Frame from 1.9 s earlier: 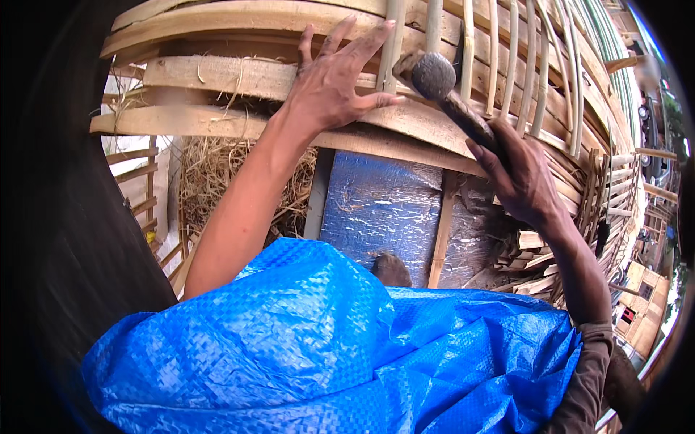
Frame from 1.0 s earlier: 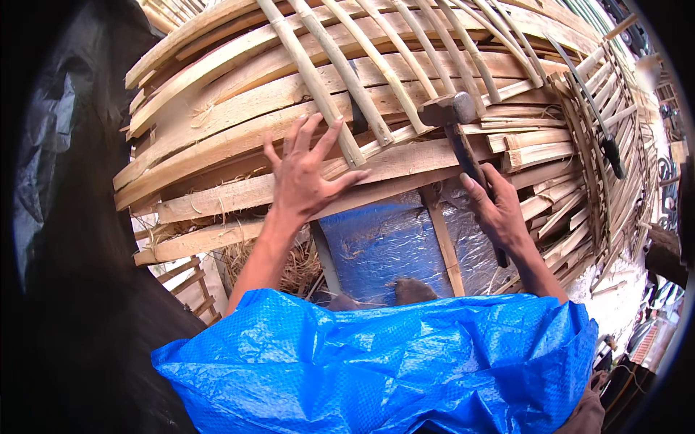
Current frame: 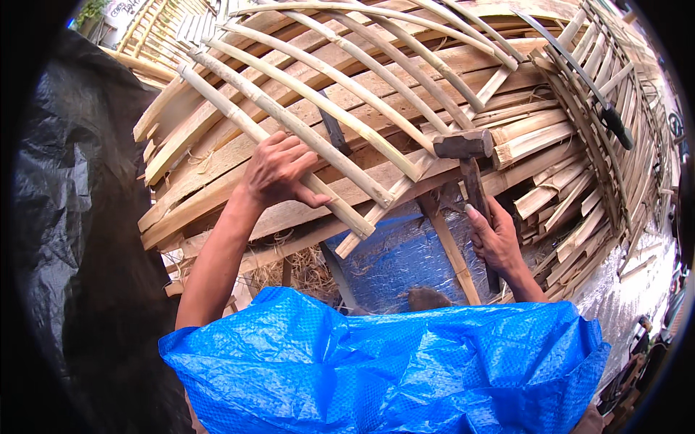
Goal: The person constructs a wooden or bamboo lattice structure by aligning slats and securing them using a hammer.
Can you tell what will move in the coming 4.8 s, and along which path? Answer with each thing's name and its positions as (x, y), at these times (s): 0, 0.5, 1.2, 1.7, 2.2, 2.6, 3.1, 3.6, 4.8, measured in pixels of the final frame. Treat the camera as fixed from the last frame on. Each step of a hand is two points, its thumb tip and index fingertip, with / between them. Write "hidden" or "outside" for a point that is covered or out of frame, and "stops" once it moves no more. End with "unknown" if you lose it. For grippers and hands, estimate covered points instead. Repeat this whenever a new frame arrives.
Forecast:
short sledgehammer with wooden handle: (474, 184) (486, 193) (491, 199) (459, 190) (448, 199) (457, 195) (487, 211) (481, 195) (514, 188)
bamboo slat lattice panel: (342, 92) (305, 115) (292, 78) (299, 83) (288, 100) (289, 119) (292, 130) (291, 131) outside
left hand: (330, 196)/(309, 164) (322, 245)/(282, 226) (368, 143)/(336, 144) (360, 168)/(355, 160) (363, 159)/(387, 143) (369, 154)/(386, 137) (371, 151)/(387, 138) (372, 153)/(383, 142) outside
right hand: (468, 209)/(468, 216) (477, 219)/(481, 227) (483, 223)/(488, 232) (453, 217)/(461, 218) (443, 219)/(452, 207) (451, 214)/(459, 207) (460, 229)/(466, 222) (456, 210)/(463, 203) (502, 210)/(498, 218)

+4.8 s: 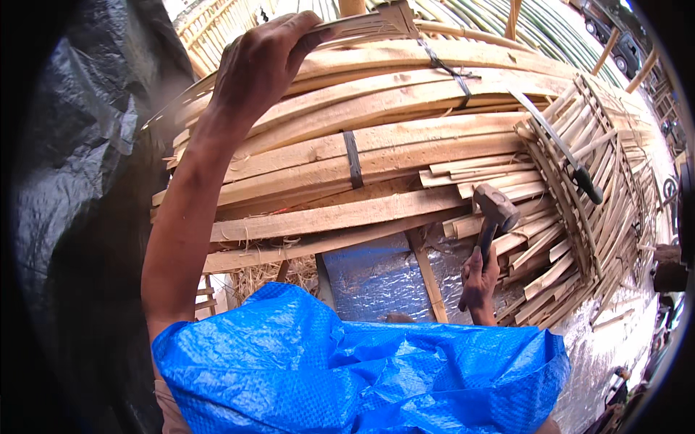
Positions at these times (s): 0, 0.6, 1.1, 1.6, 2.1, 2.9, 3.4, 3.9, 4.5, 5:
short sledgehammer with wooden handle: (488, 233) (484, 229) (486, 238) (477, 238) (456, 238) (462, 244) (455, 251) (448, 257) (441, 262) (448, 263)
bamboo slat lattice panel: (342, 30) outside (261, 92) (254, 121) (254, 144) (234, 151) (216, 159) (216, 153) (187, 133) (268, 138)
right hand: (475, 249)/(471, 258) (470, 245)/(467, 254) (474, 252)/(470, 262) (468, 251)/(464, 261) (449, 252)/(448, 261) (454, 260)/(451, 268) (448, 266)/(446, 272) (443, 271)/(441, 278) (435, 277)/(435, 287) (440, 280)/(437, 284)

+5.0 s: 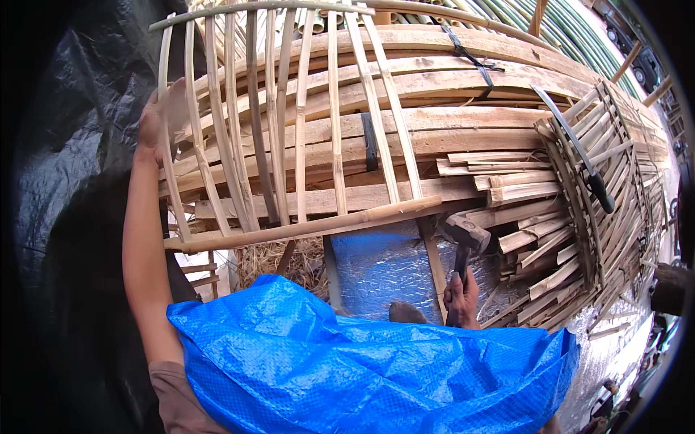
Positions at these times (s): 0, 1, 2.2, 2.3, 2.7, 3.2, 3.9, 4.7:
short sledgehammer with wooden handle: (463, 258) (434, 278) (454, 236) (453, 254) (450, 251) (443, 228) (447, 241) (450, 219)
bamboo slat lattice panel: (288, 119) (300, 143) (303, 154) (303, 155) (306, 157) (306, 162) (310, 161) (312, 169)
left hand: (164, 90)/(173, 82) (392, 210)/(407, 196) (392, 208)/(409, 193) (393, 208)/(410, 193) (392, 210)/(410, 194) (391, 211)/(410, 194) (392, 208)/(409, 190) (392, 206)/(410, 187)
right hand: (453, 275)/(450, 280) (433, 286)/(444, 279) (484, 231)/(475, 221) (482, 238)/(470, 229) (475, 223)/(465, 218) (470, 220)/(464, 208) (474, 229)/(464, 216) (479, 224)/(466, 204)

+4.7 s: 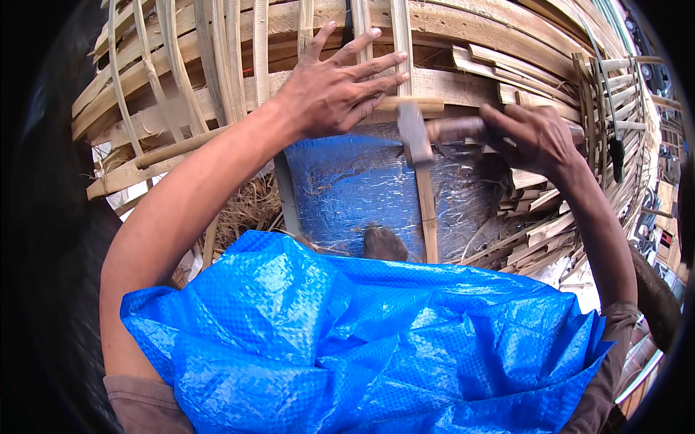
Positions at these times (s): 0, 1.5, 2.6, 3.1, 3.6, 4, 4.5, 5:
short sledgehammer with wooden handle: (454, 129) (451, 166) (466, 162) (447, 184) (436, 190) (433, 178) (450, 165) (470, 158)
bamboo slat lattice panel: (258, 49) (256, 65) (262, 64) (270, 30) outside hidden outside outside
left hand: (376, 100)/(405, 77) (377, 97)/(407, 79) (377, 99)/(405, 75) (346, 113)/(365, 89) outside outside (366, 62)/(418, 37) (365, 76)/(425, 56)
right hand: (491, 143)/(481, 115) (441, 188)/(442, 186) (457, 186)/(448, 196) (436, 205)/(431, 215) (426, 213)/(423, 214) (438, 196)/(421, 203) (456, 158)/(447, 173) (476, 153)/(466, 176)

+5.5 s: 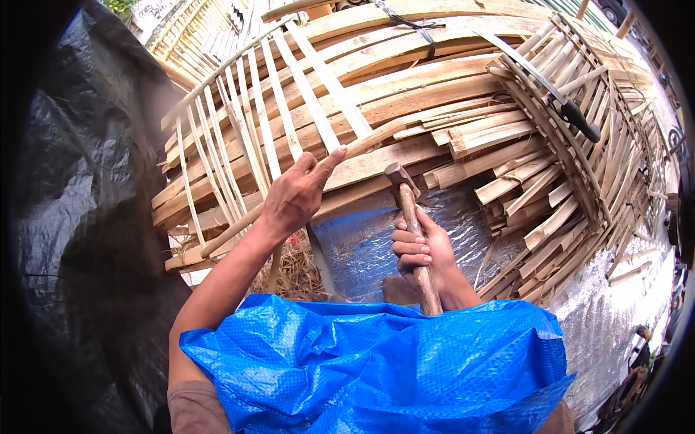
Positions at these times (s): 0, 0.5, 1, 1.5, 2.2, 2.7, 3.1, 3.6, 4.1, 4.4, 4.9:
short sledgehammer with wooden handle: (409, 212) (412, 206) (413, 215) (410, 220) (413, 219) (415, 228) (418, 233) (423, 229) (428, 226) (436, 227) (448, 228)
bamboo slat lattice panel: (258, 122) (255, 123) (256, 125) (256, 126) (250, 128) (196, 99) (177, 96) (186, 97) (202, 135) (226, 153) (241, 162)
left hand: (318, 176)/(346, 148) (314, 183)/(339, 154) (317, 186)/(338, 158) (321, 185)/(342, 158) (303, 183)/(312, 153) (225, 158)/(206, 121) (231, 143)/(172, 125) (257, 137)/(201, 99) (290, 187)/(263, 170) (316, 217)/(309, 194) (268, 253)/(249, 252)
right hand: (417, 204)/(406, 223) (421, 201)/(411, 220) (418, 206)/(409, 226) (415, 212)/(405, 231) (421, 219)/(411, 241) (419, 232)/(411, 251) (421, 234)/(415, 253) unknown

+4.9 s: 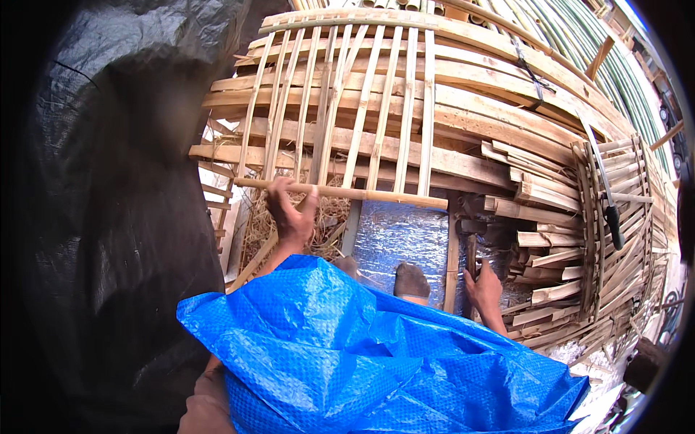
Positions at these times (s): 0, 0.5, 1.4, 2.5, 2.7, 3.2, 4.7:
short sledgehammer with wooden handle: (471, 254) hidden hidden (474, 245) (474, 245) (474, 245) (423, 147)
bamboo slat lattice panel: (339, 103) (341, 105) (350, 52) (418, 58) (416, 61) (411, 63) (409, 48)
left hand: (315, 195)/(296, 184) (271, 174)/(283, 173) (182, 65)/(198, 50) (297, 88)/(295, 102) (339, 87)/(345, 102) (366, 150)/(360, 129) (384, 125)/(385, 97)
right hand: (465, 272)/(481, 262) (440, 238)/(449, 211) (415, 195)/(416, 170) (386, 119)/(363, 128) (366, 173)/(361, 181) (469, 275)/(486, 260) (425, 177)/(434, 163)

